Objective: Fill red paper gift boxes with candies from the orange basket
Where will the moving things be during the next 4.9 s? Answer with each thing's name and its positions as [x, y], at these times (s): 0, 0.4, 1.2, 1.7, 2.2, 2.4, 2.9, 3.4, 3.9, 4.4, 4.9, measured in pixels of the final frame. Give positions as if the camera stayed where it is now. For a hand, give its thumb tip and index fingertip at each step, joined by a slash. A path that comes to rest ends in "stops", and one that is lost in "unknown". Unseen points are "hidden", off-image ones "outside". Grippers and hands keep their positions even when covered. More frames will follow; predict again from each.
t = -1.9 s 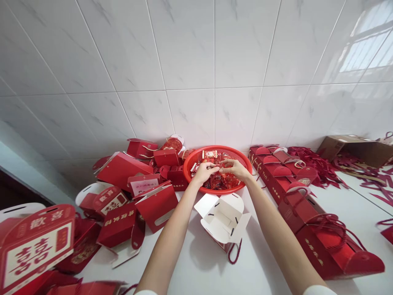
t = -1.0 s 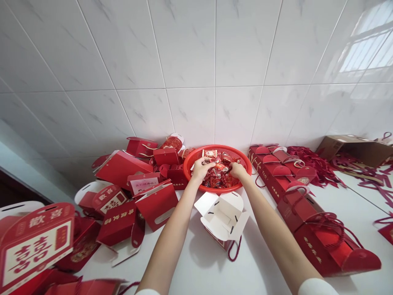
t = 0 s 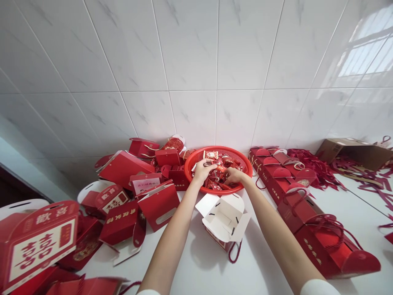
small red gift box with cord handles: [223, 223] [223, 223] [223, 223] [223, 223] [223, 223] [223, 223] [223, 223] [223, 223] [225, 226] [224, 230] [226, 232]
handful of red wrapped candies: hidden [214, 168] [215, 167] [213, 166] [219, 185] [216, 189] [215, 197] [224, 228] [224, 228] hidden hidden
left hand: [219, 165]/[214, 163] [218, 165]/[213, 162] [219, 164]/[214, 162] [218, 163]/[213, 160] [216, 176]/[212, 170] [218, 187]/[214, 179] [223, 204]/[230, 194] [214, 198]/[219, 187] [215, 228]/[214, 202] [219, 225]/[218, 197] [227, 228]/[221, 222]
right hand: [226, 185]/[224, 179] [224, 174]/[221, 169] [226, 155]/[227, 161] [235, 150]/[238, 163] [227, 168]/[245, 183] [222, 178]/[230, 186] [225, 192]/[228, 195] [240, 200]/[236, 191] [242, 219]/[231, 196] [244, 250]/[222, 214] [254, 253]/[234, 224]

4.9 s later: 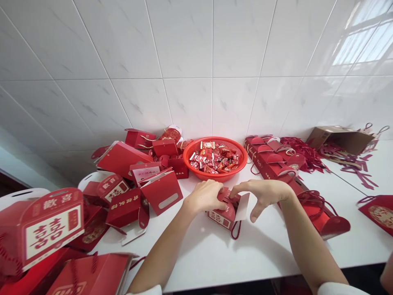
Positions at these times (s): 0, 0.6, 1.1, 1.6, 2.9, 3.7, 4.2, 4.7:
small red gift box with cord handles: [223, 211] [222, 210] [223, 209] [222, 210] [267, 171] [308, 172] stops
left hand: [225, 207]/[220, 201] [219, 201]/[220, 193] [221, 202]/[216, 193] [220, 201]/[213, 194] [246, 186]/[248, 166] [218, 168]/[222, 166] [170, 157]/[172, 153] [145, 151]/[145, 147]
right hand: [249, 223]/[231, 203] [228, 204]/[230, 194] [227, 201]/[246, 208] [227, 199]/[242, 209] [280, 142]/[283, 146] [303, 153]/[311, 157] [300, 151]/[308, 155] [185, 182]/[171, 179]

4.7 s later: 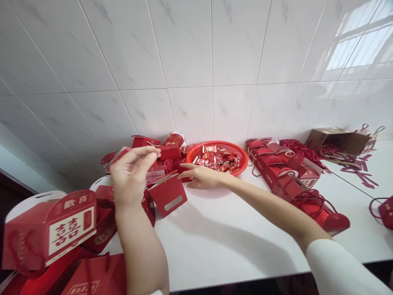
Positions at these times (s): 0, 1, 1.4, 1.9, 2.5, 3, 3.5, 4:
red gift box with oblong window: [168, 194] [178, 196] [216, 197] stops
left hand: [156, 153]/[156, 150] [179, 170]/[181, 172] [217, 172]/[221, 172] [213, 162]/[213, 167] [218, 174]/[218, 168] [221, 163]/[217, 160] [215, 157]/[213, 154] [214, 154]/[211, 155]
right hand: [190, 183]/[177, 181] [211, 168]/[209, 167] [229, 157]/[226, 157] [224, 178]/[222, 175] [220, 169]/[223, 165] [219, 156]/[220, 156] unknown

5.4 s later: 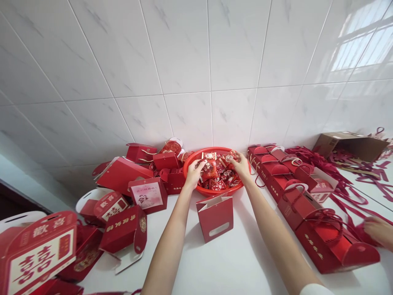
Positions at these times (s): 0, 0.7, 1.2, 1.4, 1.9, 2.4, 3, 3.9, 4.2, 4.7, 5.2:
bunch of red candy packets: [209, 170] [209, 171] [209, 171] [207, 170] [209, 170] [212, 174] [209, 173] [203, 171] [200, 179] [203, 192] [199, 191]
left hand: [207, 161]/[205, 162] [208, 163]/[206, 164] [208, 163]/[206, 162] [206, 160]/[204, 160] [206, 161]/[204, 162] [214, 168]/[213, 166] [209, 163]/[208, 160] [197, 162]/[196, 157] [195, 169]/[195, 162] [197, 182]/[199, 173] [192, 179]/[195, 171]

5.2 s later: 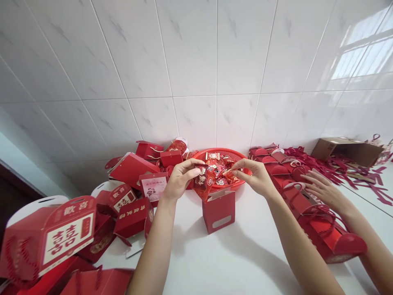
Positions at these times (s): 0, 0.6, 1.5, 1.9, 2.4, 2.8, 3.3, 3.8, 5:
red gift box with oblong window: [219, 211] [219, 211] [220, 210] [216, 208] [216, 209] [216, 209] [216, 209] [217, 209] [213, 217]
bunch of red candy packets: [207, 181] [202, 202] [196, 203] [200, 200] [202, 198] [213, 175] [212, 187] [215, 183] [209, 196]
left hand: [202, 171]/[204, 165] [205, 194]/[210, 191] [201, 196]/[205, 193] [207, 193]/[210, 191] [210, 190]/[212, 188] [209, 170]/[209, 164] [218, 189]/[218, 182] [215, 178]/[216, 174] [202, 192]/[208, 192]
right hand: [231, 171]/[233, 172] [227, 192]/[226, 194] [227, 186]/[220, 186] [226, 186]/[221, 193] [219, 206]/[212, 189] [219, 205]/[215, 190] [220, 205]/[215, 187] [220, 204]/[218, 190] [218, 194]/[210, 188]

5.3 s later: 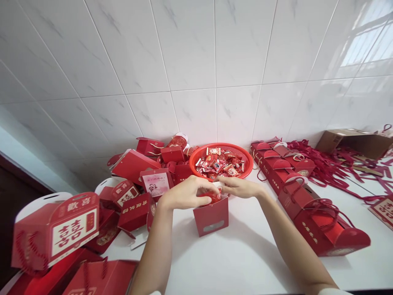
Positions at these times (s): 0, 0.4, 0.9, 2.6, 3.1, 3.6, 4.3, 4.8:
red gift box with oblong window: [211, 215] [217, 197] [220, 194] hidden [322, 176] stops
red gift box with pink picture panel: [156, 184] [156, 184] [156, 184] [156, 184] [163, 189] [212, 203] [219, 206] [219, 203]
left hand: [210, 199]/[221, 199] [206, 191]/[213, 167] [209, 181]/[211, 180] [176, 165]/[180, 159] [166, 169]/[165, 172] [201, 184]/[201, 183] [217, 187]/[217, 184] [214, 168]/[216, 171]
right hand: [216, 189]/[223, 192] [222, 178]/[231, 185] [224, 179]/[229, 186] unknown

